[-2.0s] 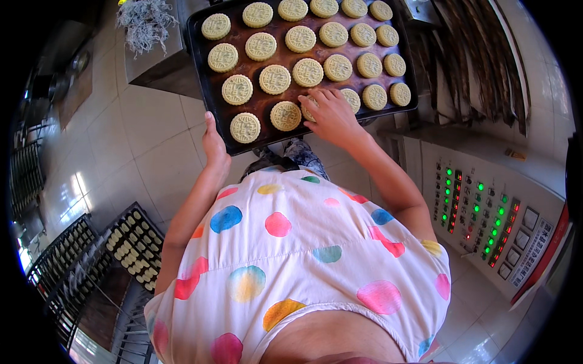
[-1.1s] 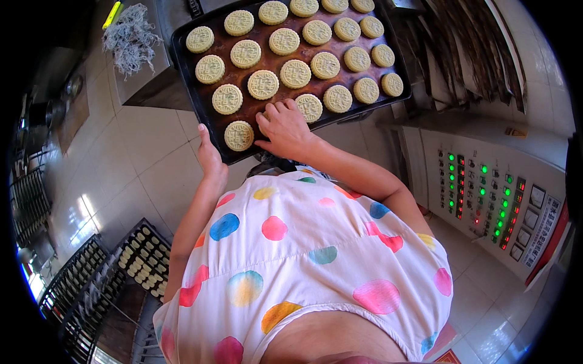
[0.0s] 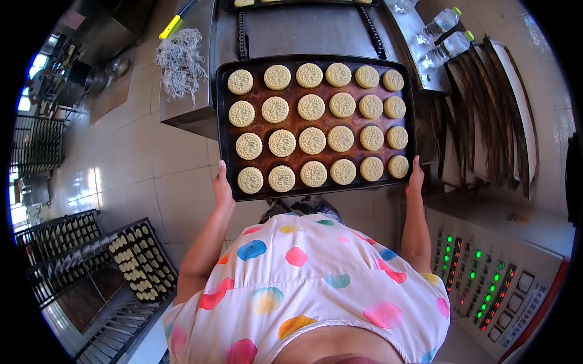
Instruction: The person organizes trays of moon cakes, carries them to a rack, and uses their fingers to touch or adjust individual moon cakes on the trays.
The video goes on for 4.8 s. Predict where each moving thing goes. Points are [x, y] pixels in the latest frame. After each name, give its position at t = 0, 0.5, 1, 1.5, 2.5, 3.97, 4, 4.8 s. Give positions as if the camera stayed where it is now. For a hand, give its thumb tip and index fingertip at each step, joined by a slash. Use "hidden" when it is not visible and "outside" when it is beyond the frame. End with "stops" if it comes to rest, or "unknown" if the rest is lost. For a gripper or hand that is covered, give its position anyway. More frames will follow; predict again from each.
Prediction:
black baking tray of moon cakes: [315, 125] [318, 84] [311, 56] [309, 55] [308, 48] stops
left hand: [221, 161]/[231, 163] [213, 119]/[222, 120] [203, 90]/[218, 88] [218, 92]/[228, 88] [250, 143]/[252, 145] [268, 202]/[269, 206] [267, 201]/[268, 205] [247, 276]/[249, 277]
right hand: [416, 155]/[412, 159] [417, 117]/[408, 120] [413, 86]/[404, 90] [417, 88]/[408, 88] [367, 129]/[365, 132] [353, 153]/[355, 154] [350, 151]/[353, 152] [295, 170]/[299, 170]

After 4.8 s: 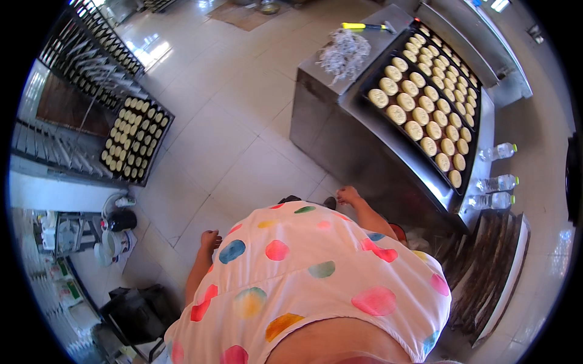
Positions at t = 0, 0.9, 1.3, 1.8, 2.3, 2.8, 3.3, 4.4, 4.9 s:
left hand: [219, 228]/[218, 232] [173, 201]/[172, 199] [160, 57]/[156, 15] [264, 110]/[270, 80] [264, 124]/[260, 107] [243, 257]/[239, 258] [224, 239]/[224, 241] [233, 232]/[234, 236] [238, 233]/[237, 238]
right hand: [336, 191]/[337, 195] [282, 147]/[285, 150] [260, 136]/[264, 138] [275, 142]/[279, 144] [278, 146]/[281, 148] [274, 148]/[276, 149] [252, 150]/[256, 151] [248, 142]/[252, 144] [269, 142]/[273, 143]

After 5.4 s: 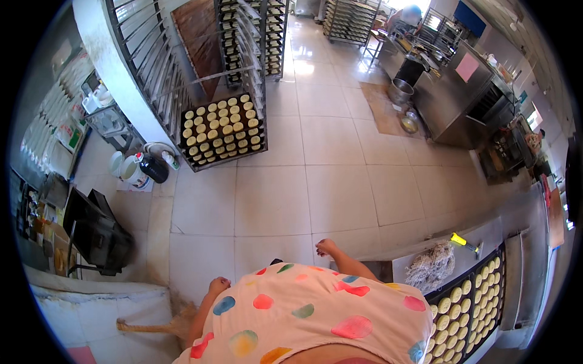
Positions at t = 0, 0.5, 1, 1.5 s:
left hand: [230, 281]/[227, 282] [215, 252]/[214, 254] [190, 187]/[192, 188] [194, 155]/[195, 156]
right hand: [314, 245]/[316, 247] [299, 216]/[300, 218] [266, 177]/[267, 182] [252, 139]/[254, 141]

